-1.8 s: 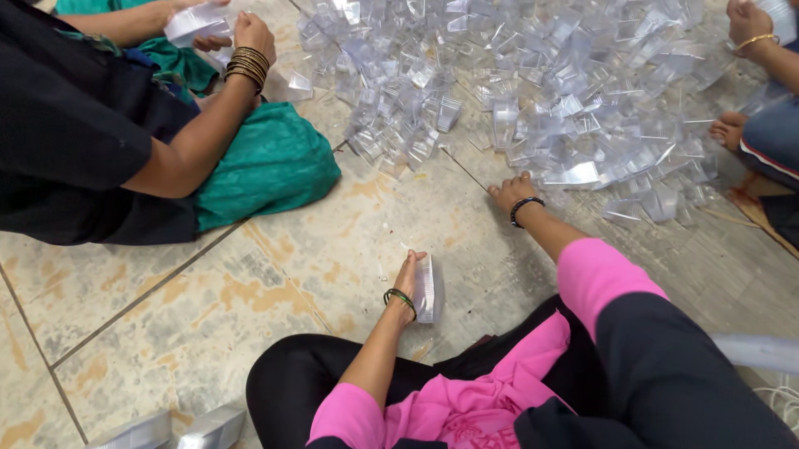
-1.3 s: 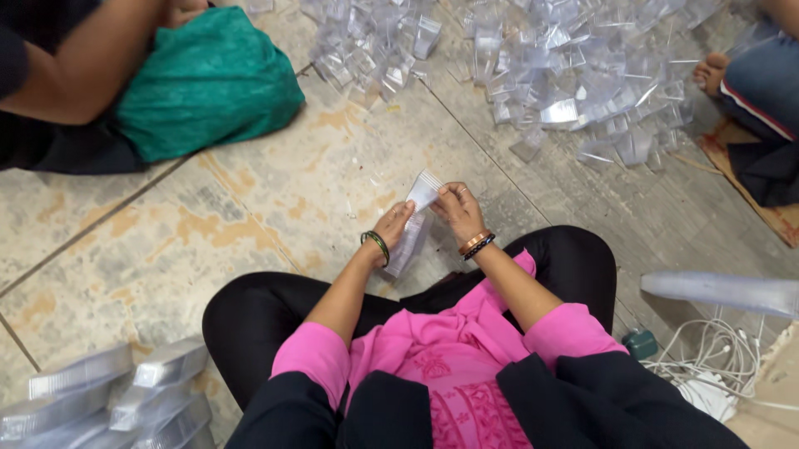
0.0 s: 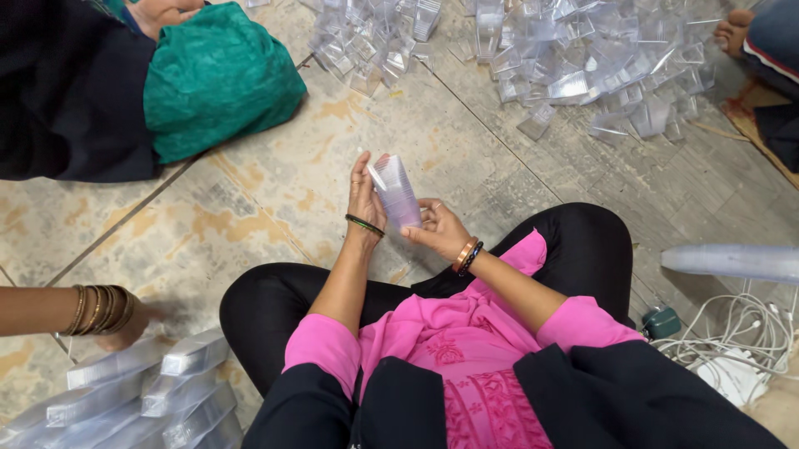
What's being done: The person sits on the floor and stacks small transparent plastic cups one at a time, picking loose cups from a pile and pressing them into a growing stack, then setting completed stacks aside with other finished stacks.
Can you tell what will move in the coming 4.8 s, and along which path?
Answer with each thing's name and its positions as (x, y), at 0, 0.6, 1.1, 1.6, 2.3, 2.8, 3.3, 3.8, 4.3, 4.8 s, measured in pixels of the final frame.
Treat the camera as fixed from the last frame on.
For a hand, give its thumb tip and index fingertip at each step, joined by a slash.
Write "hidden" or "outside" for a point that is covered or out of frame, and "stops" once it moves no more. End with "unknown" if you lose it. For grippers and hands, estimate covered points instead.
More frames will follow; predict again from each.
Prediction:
stack of clear plastic cups: (396, 192) (379, 193) (303, 191) (231, 208) (280, 212) (377, 266) (396, 232) (426, 203) (452, 174) (402, 245)
left hand: (363, 169)/(372, 155) (343, 164)/(392, 169) (258, 158)/(289, 149) (191, 178)/(225, 168) (254, 174)/(297, 181) (366, 228)/(367, 256) (394, 254)/(382, 236) (394, 214)/(396, 207) (398, 211)/(396, 217) (400, 216)/(404, 201)
right hand: (407, 232)/(413, 205) (418, 212)/(424, 187) (426, 174)/(423, 172) (347, 172)/(341, 174) (387, 175)/(390, 158) (387, 254)/(391, 244) (405, 244)/(414, 217) (427, 207)/(442, 193) (445, 182)/(467, 172) (404, 239)/(414, 220)

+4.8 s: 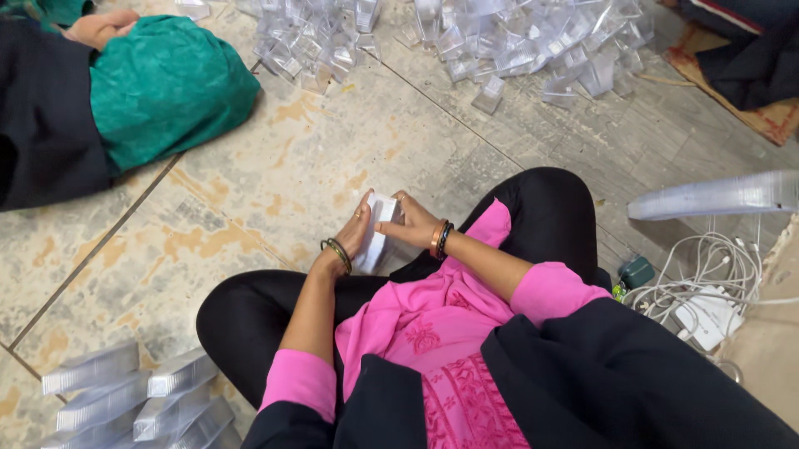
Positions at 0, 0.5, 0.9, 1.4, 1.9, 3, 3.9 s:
stack of clear plastic cups: (377, 232) (353, 212) (370, 215) (381, 216) (378, 215) (374, 236) (372, 237)
clear plastic cup: hidden (460, 64) (378, 154) (388, 183) hidden hidden hidden
left hand: (369, 203)/(373, 190) (322, 185)/(338, 176) (364, 188)/(361, 175) (379, 197)/(375, 175) (366, 188)/(368, 171) (362, 196)/(390, 214) (365, 199)/(389, 218)
right hand: (377, 226)/(386, 207) (447, 69)/(454, 57) (391, 149)/(383, 143) (398, 184)/(388, 187) (391, 159)/(390, 155) (396, 226)/(385, 210) (394, 228)/(385, 213)

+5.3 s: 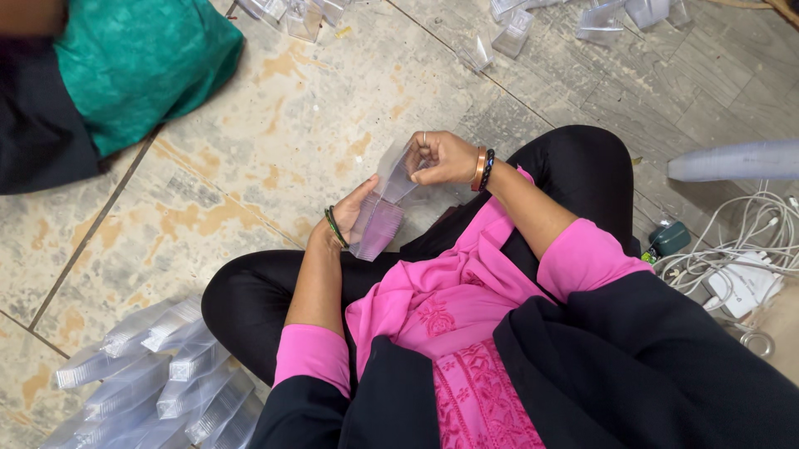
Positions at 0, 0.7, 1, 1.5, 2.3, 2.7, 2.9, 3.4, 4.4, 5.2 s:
stack of clear plastic cups: (377, 226) (379, 226) (380, 230) (389, 232) (391, 226) (388, 224) (390, 218) (368, 205) (382, 200) (386, 197)
short stack of clear plastic cups: (399, 168) (412, 135) (413, 134) (413, 134) (413, 134) (413, 134) (413, 134) (413, 134) hidden hidden
clear plastic cup: hidden hidden hidden (417, 174) (418, 186) (409, 184) (418, 191) (418, 192) (420, 195) hidden
left hand: (374, 176)/(396, 191) (375, 173)/(404, 197) (378, 178)/(407, 199) (403, 197)/(413, 192) (405, 194)/(404, 199) (401, 192)/(400, 192) (406, 204)/(396, 195) (353, 160)/(364, 174) (366, 160)/(380, 154) (378, 171)/(373, 146)
right hand: (415, 179)/(409, 165) (412, 159)/(407, 129) (402, 195)/(390, 149) (420, 170)/(416, 145) (422, 184)/(408, 157) (417, 189)/(409, 163) (420, 207)/(412, 175) (425, 210)/(408, 193) (392, 124)/(390, 117) (403, 159)/(397, 158)

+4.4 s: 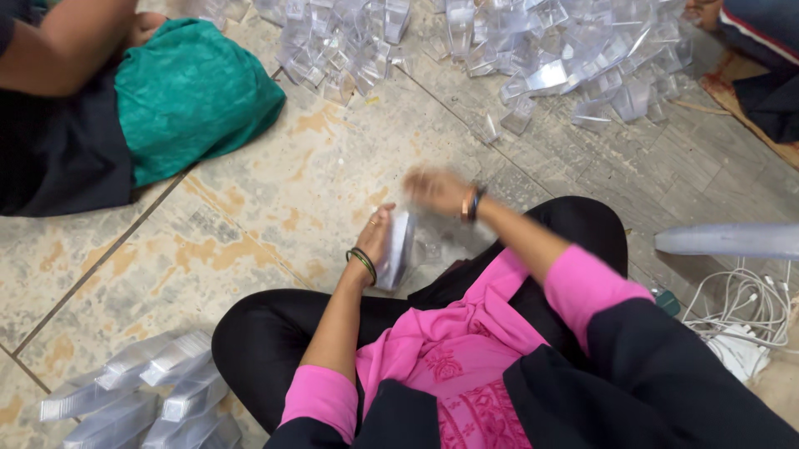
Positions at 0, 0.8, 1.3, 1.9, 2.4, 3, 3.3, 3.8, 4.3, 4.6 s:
stack of clear plastic cups: (395, 249) (399, 247) (379, 236) (370, 234) (345, 231) (145, 349) (120, 382) (103, 429) hidden hidden
clear plastic cup: (431, 248) hidden hidden hidden hidden hidden hidden hidden hidden (460, 203)
left hand: (384, 211)/(396, 207) (395, 222)/(391, 199) (346, 206)/(372, 194) (344, 203)/(366, 200) (312, 196)/(330, 191) (228, 305)/(198, 306) (225, 355)/(195, 356) (230, 391)/(197, 392) (289, 237)/(248, 223) (422, 291)/(395, 285)
right hand: (411, 181)/(409, 175) (419, 214)/(412, 212) (452, 155)/(454, 156) (426, 267)/(412, 239) (423, 262)/(406, 240) (427, 265)/(409, 236) (423, 265)/(407, 234) (424, 269)/(408, 236) (420, 263)/(413, 231) (449, 216)/(457, 193)

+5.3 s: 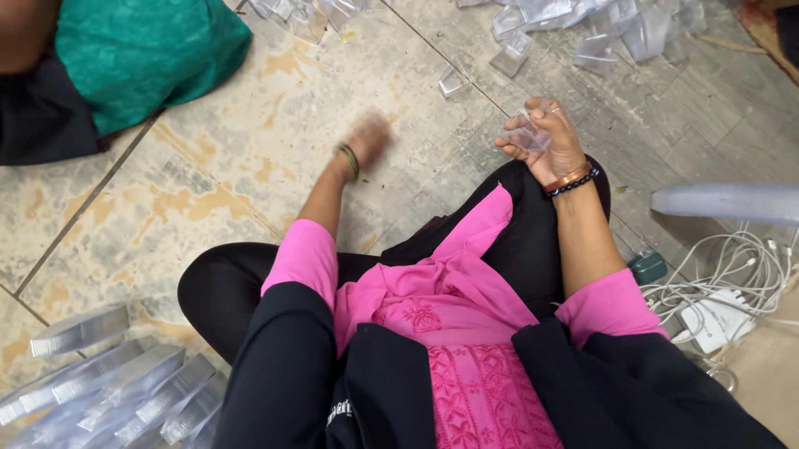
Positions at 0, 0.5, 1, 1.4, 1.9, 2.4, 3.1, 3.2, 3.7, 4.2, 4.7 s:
clear plastic cup: (528, 135) (517, 138) (718, 206) hidden hidden hidden hidden hidden hidden hidden hidden
left hand: (388, 141)/(380, 148) (367, 182)/(361, 166) (332, 151)/(326, 145) (335, 159)/(326, 153) (339, 165)/(331, 159) (348, 178)/(336, 162) (375, 312)/(344, 296) (400, 298)/(375, 284) (203, 306)/(191, 290) (244, 304)/(238, 281) (345, 293)/(335, 275)
right hand: (539, 114)/(532, 104) (522, 125)/(516, 110) (701, 196)/(712, 192) outside (746, 180)/(794, 174) (727, 183)/outside (451, 271)/(477, 236) (436, 281)/(462, 249) (579, 228)/(579, 215) (455, 265)/(484, 221) (259, 145)/(279, 128)

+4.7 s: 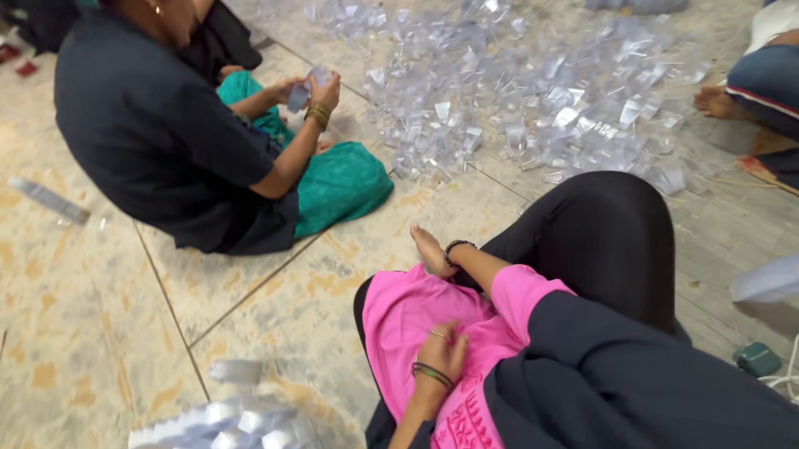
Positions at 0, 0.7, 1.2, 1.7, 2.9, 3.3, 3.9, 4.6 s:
heap of loose clear plastic cups: (427, 131) (427, 131) (427, 131) (427, 131) (440, 143) (452, 147) (482, 187) (473, 199)
left hand: (462, 340)/(453, 326) (488, 373)/(476, 374) (444, 397)/(449, 390) (429, 256)/(421, 248) (438, 115)/(424, 111) (435, 123)/(424, 113) (446, 196)/(434, 180) (445, 220)/(441, 214)
right hand: (406, 230)/(413, 229) (467, 298)/(480, 290) (532, 236)/(529, 221) (556, 199)/(569, 180) (458, 73)/(471, 65) (467, 75)/(470, 71) (489, 131)/(478, 117) (504, 137)/(499, 132)

